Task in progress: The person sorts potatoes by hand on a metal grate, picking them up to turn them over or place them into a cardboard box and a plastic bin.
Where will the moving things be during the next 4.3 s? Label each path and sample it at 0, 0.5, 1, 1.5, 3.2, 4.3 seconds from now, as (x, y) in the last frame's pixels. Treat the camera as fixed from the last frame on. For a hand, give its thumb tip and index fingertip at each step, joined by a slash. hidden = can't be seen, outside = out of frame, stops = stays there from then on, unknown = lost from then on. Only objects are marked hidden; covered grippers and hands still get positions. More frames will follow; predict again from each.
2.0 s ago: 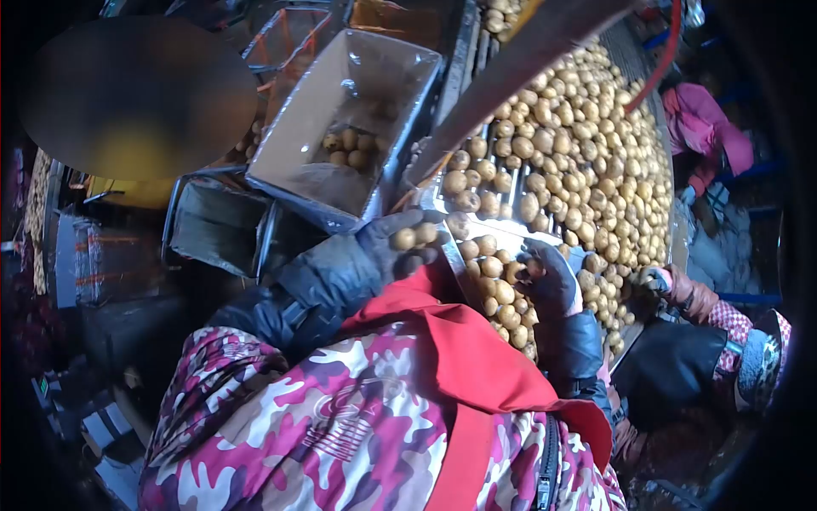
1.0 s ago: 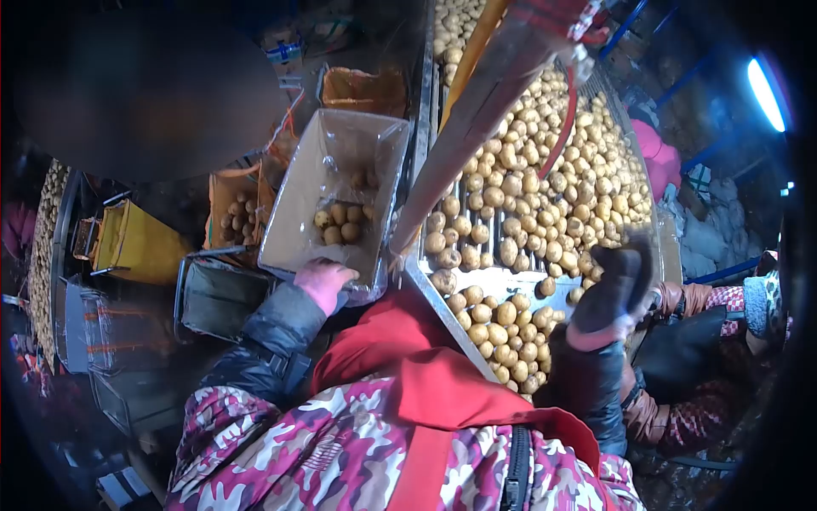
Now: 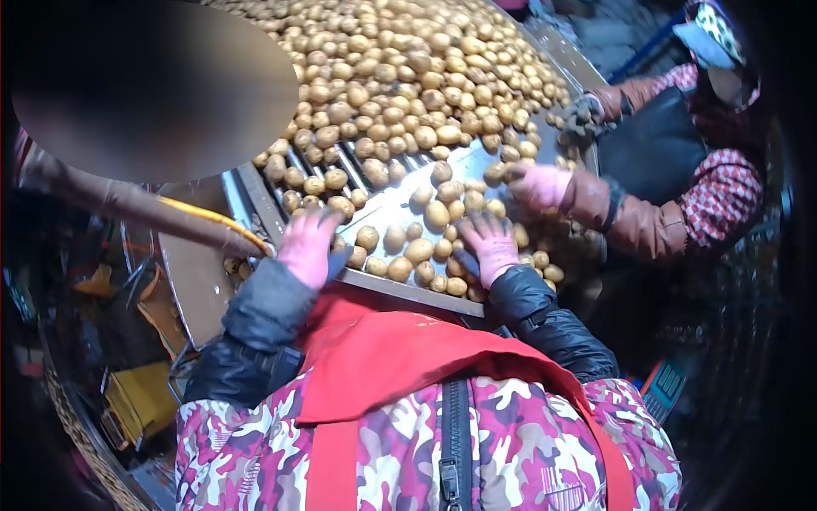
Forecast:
handful of yellow potatoes: hidden hidden hidden hidden (411, 271) (366, 286)
left hand: (345, 249)/(338, 214) (387, 138)/(368, 106) (431, 236)/(427, 222) (430, 242)/(428, 226) (411, 254)/(432, 252) (336, 255)/(376, 255)
right hand: (455, 260)/(457, 225) (480, 322)/(486, 293) (513, 256)/(518, 237) (532, 223)/(529, 215) (465, 272)/(467, 238) (452, 273)/(455, 239)

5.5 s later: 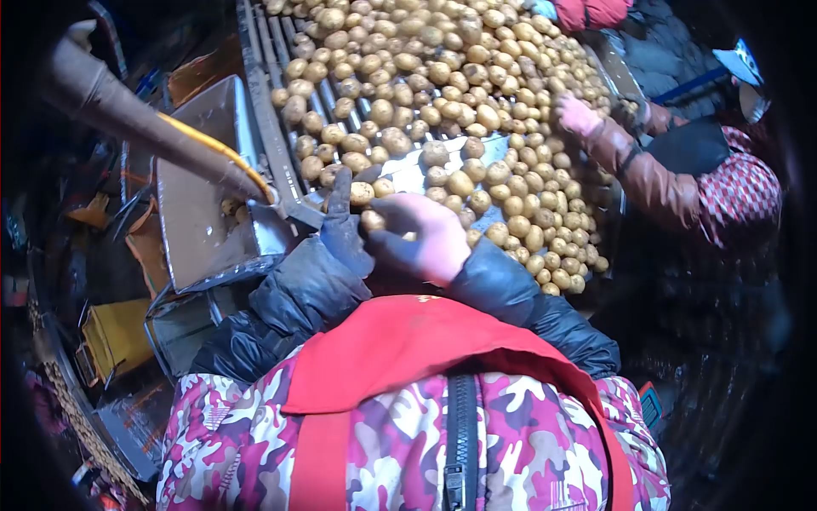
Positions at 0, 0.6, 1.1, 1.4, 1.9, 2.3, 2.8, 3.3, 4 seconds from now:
round brownish potato: hidden (386, 211) (374, 217) (312, 227) hidden hidden hidden hidden hidden
left hand: (358, 203)/(388, 183) (192, 320)/(180, 314) (383, 234)/(384, 196) (312, 235)/(306, 203) (88, 97)/(63, 103) (176, 193)/(169, 188) (375, 112)/(377, 99) (376, 95)/(374, 84) (366, 68)/(369, 54)
right hand: (376, 241)/(376, 211) (387, 206)/(367, 213) (415, 198)/(386, 218) (455, 193)/(431, 200) (458, 188)/(445, 188) (450, 215)/(458, 184) (452, 206)/(463, 171) (452, 208)/(461, 176) (454, 201)/(463, 173)

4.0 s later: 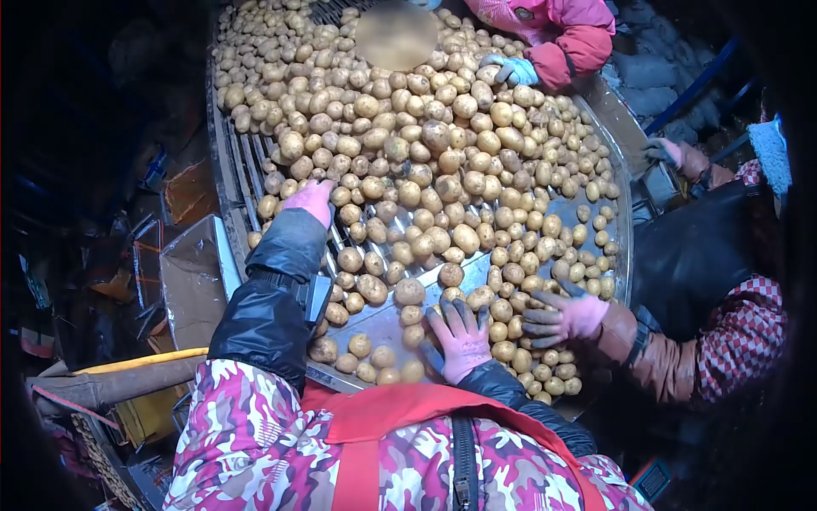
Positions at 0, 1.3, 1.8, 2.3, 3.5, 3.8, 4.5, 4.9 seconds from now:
oval yellow potato: hidden hidden hidden hidden (370, 375) (223, 410) hidden hidden
left hand: (330, 206)/(332, 186) (386, 189)/(385, 184) (386, 191)/(384, 189) (388, 196)/(384, 195) (382, 392)/(375, 358) (236, 414)/(224, 400) (205, 408)/(207, 396) (412, 208)/(420, 189)
right hand: (424, 344)/(433, 315) (431, 345)/(435, 312) (432, 347)/(436, 318) (430, 347)/(442, 314) (456, 342)/(450, 316) (457, 341)/(450, 313) (459, 355)/(454, 324) (462, 358)/(459, 326)

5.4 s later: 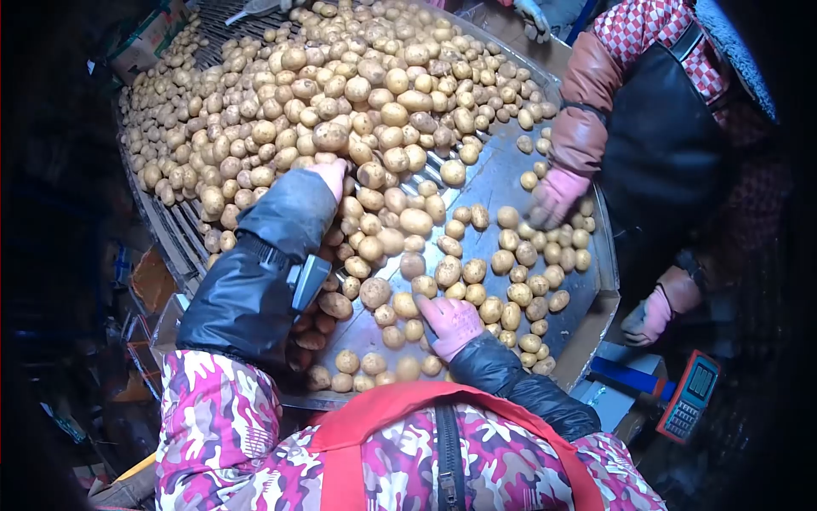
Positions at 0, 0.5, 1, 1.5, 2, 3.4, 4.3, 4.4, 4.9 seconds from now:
large yellow potato: hidden (328, 210) (296, 292) (286, 319) (284, 391) (160, 333) hidden hidden hidden
small blemished potato: hidden hidden hidden hidden hidden (171, 318) (168, 336) (179, 348) (286, 431)
small yellow potato: hidden hidden hidden hidden hidden hidden (338, 325) (338, 330) (332, 371)
left hand: (337, 180)/(339, 170) (342, 225)/(317, 193) (314, 303)/(283, 276) (300, 334)/(269, 309) (302, 410)/(288, 371) (162, 338)/(164, 323) (161, 354)/(163, 341) (182, 378)/(174, 364) (295, 440)/(267, 394)
right hand: (429, 325)/(417, 298) (427, 323)/(415, 297) (322, 195)/(309, 179) (304, 179)/(305, 169) (275, 321)/(278, 294) (349, 317)/(347, 308) (333, 338)/(326, 320) (337, 345)/(325, 321) (333, 388)/(319, 355)

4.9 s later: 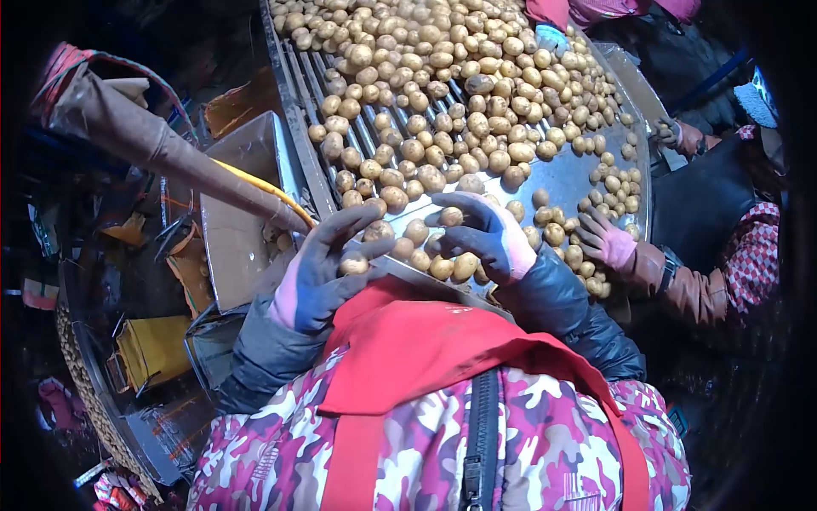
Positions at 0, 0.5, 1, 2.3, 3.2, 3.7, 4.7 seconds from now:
small blemished potato: (354, 266) (395, 259) (252, 259) hidden hidden hidden hidden
small yellow potato: (451, 217) (441, 236) hidden hidden hidden hidden hidden
left hand: (366, 278)/(355, 209) (401, 258)/(414, 225) (254, 248)/(263, 249) (508, 153)/(513, 150) (297, 217)/(302, 196) (186, 157)/(179, 155) (401, 126)/(379, 104)
right hand: (448, 231)/(437, 200) (443, 263)/(437, 223) (468, 243)/(470, 221) (523, 280)/(540, 251) (519, 278)/(534, 250) (520, 278)/(536, 249) (506, 289)/(522, 258)

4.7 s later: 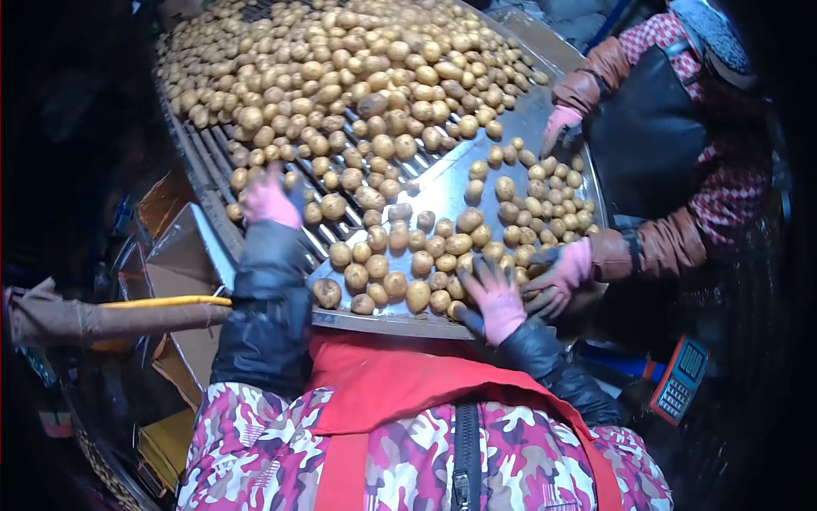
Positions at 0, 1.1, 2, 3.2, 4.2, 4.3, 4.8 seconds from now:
left hand: (304, 182)/(279, 167) (398, 287)/(384, 252) (309, 266)/(293, 234) (366, 72)/(338, 59) (307, 119)/(288, 107) (289, 93)/(271, 77) (336, 148)/(316, 124)
right hand: (459, 305)/(466, 269) (473, 318)/(478, 289) (482, 318)/(493, 282) (484, 315)/(497, 287) stops

